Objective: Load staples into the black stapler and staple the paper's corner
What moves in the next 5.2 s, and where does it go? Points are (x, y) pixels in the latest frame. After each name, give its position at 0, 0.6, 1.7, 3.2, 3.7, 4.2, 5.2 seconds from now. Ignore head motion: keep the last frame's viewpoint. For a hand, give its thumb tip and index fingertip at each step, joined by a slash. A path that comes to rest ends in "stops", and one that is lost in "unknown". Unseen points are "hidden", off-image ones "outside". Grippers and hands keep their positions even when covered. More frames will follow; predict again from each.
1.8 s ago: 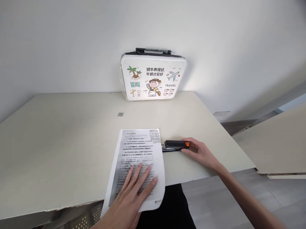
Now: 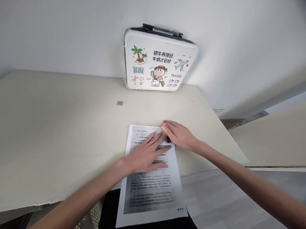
black stapler with orange button: (170, 139) (169, 139) (169, 138) (207, 136) (203, 128) (148, 117) (150, 117)
printed paper sheets: (151, 172) (151, 171) (151, 170) (179, 128) (195, 125) stops
left hand: (169, 168)/(173, 148) (169, 167)/(174, 147) (167, 164)/(174, 148) (176, 139)/(173, 123) (178, 132)/(180, 121) (124, 107)/(125, 112) (121, 106)/(129, 109)
right hand: (164, 127)/(160, 130) (163, 128)/(160, 128) (166, 127)/(160, 125) (211, 143)/(211, 138) (206, 135)/(207, 129) (150, 120)/(150, 116) (156, 121)/(154, 118)

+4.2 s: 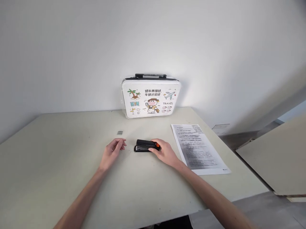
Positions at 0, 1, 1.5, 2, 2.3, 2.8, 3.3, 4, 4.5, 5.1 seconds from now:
black stapler with orange button: (147, 146) (147, 146) (142, 154) (151, 143) (150, 145) (149, 142) (130, 128) (121, 126) stops
small strip of staples: hidden hidden (129, 151) (120, 146) (121, 148) (124, 151) (123, 151) (126, 150) (185, 139) (201, 141)
left hand: (124, 139)/(126, 142) (122, 138)/(129, 140) (125, 144)/(133, 141) (127, 144)/(128, 138) (142, 154)/(142, 147) (126, 145)/(127, 146) (123, 145)/(125, 145) (121, 143)/(130, 139) (130, 143)/(140, 143) (129, 143)/(137, 144)
right hand: (149, 148)/(149, 143) (154, 149)/(151, 146) (150, 156)/(143, 160) (159, 147)/(156, 144) (155, 148)/(155, 145) (151, 145)/(155, 141) (131, 132)/(134, 129) (125, 153)/(126, 147) (186, 141)/(184, 140) (210, 147)/(210, 140)

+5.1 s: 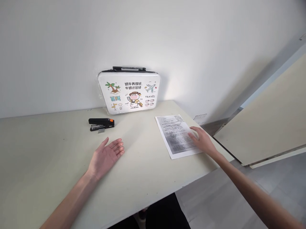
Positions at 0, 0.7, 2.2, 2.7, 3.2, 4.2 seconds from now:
black stapler with orange button: (101, 123) (101, 123) (101, 128) (132, 127) (152, 141) (154, 141)
printed paper sheets: (177, 135) (176, 135) (91, 188) (91, 186) (93, 181) (97, 177)
small strip of staples: (182, 129) (195, 130) stops
left hand: (111, 139)/(120, 139) (112, 139)/(120, 140) (89, 178)/(91, 158) (89, 177)/(92, 156) (94, 169)/(99, 154) (144, 144)/(140, 145)
right hand: (189, 133)/(189, 128) (179, 145)/(178, 134) (109, 132)/(110, 123) (139, 130)/(141, 126) (161, 143)/(159, 138) (160, 143)/(158, 138)

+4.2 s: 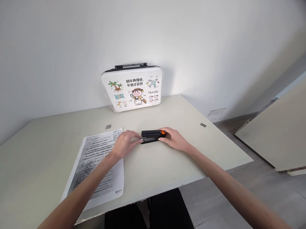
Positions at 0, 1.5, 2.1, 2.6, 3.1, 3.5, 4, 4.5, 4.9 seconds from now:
black stapler with orange button: (153, 136) (149, 142) (151, 142) (151, 141) (149, 144) (150, 143) (150, 144) (148, 147) (149, 146)
printed paper sheets: (98, 165) (98, 165) (98, 165) (98, 165) (98, 165) (98, 165) (97, 168) (104, 181) (114, 183)
small strip of staples: (108, 128) (118, 132) (133, 144) (135, 146) hidden hidden hidden hidden hidden
left hand: (143, 139)/(141, 140) (116, 135)/(118, 136) (133, 145)/(135, 144) (135, 147)/(136, 146) (140, 151)/(141, 150) (147, 147)/(143, 146) (115, 184)/(119, 161) (114, 210)/(128, 190) (122, 220)/(141, 197)
right hand: (159, 138)/(158, 133) (160, 144)/(159, 139) (161, 144)/(159, 139) (161, 144)/(159, 139) (160, 143)/(158, 140) (160, 143)/(158, 139) (160, 144)/(158, 139) (160, 146)/(159, 141) (159, 146)/(160, 141)

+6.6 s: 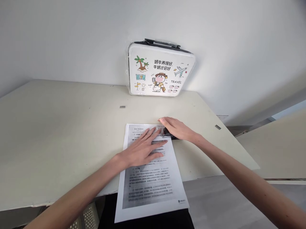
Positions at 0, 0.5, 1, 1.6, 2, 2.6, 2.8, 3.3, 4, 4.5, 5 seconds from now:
black stapler with orange button: (169, 133) (168, 134) (167, 133) (169, 133) (168, 134) (167, 134) (167, 135) (165, 135) (168, 133) (187, 137) (208, 140)
printed paper sheets: (150, 167) (149, 167) (149, 167) (149, 166) (149, 166) (149, 166) (149, 166) (149, 166) (149, 166) (144, 165) (184, 138)
right hand: (161, 118)/(158, 126) (161, 121)/(157, 127) (160, 121)/(156, 126) (161, 120)/(157, 125) (161, 121)/(156, 126) (160, 123)/(156, 125) (160, 123)/(155, 126) (160, 123)/(155, 126) (163, 122)/(156, 124) (189, 141)/(189, 136) (213, 144)/(211, 138)

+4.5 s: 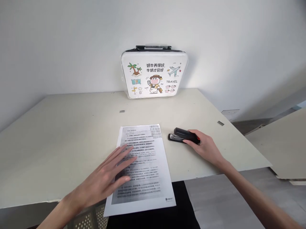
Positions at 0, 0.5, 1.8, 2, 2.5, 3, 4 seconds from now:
black stapler with orange button: (184, 136) (203, 138) (149, 121) (148, 122) (145, 124) (147, 123) (136, 110)
printed paper sheets: (141, 165) (181, 137) (198, 132) stops
left hand: (128, 178)/(137, 157) (179, 155)/(179, 139) (128, 117)/(131, 118) (126, 116)/(130, 117) (125, 119)/(134, 119) (125, 118)/(130, 119) (122, 119)/(125, 121)
right hand: (186, 140)/(186, 135) (206, 142)/(205, 136) (159, 116)/(154, 116) (156, 119)/(154, 117) (157, 125)/(148, 127) (159, 125)/(149, 125) (135, 113)/(140, 112)

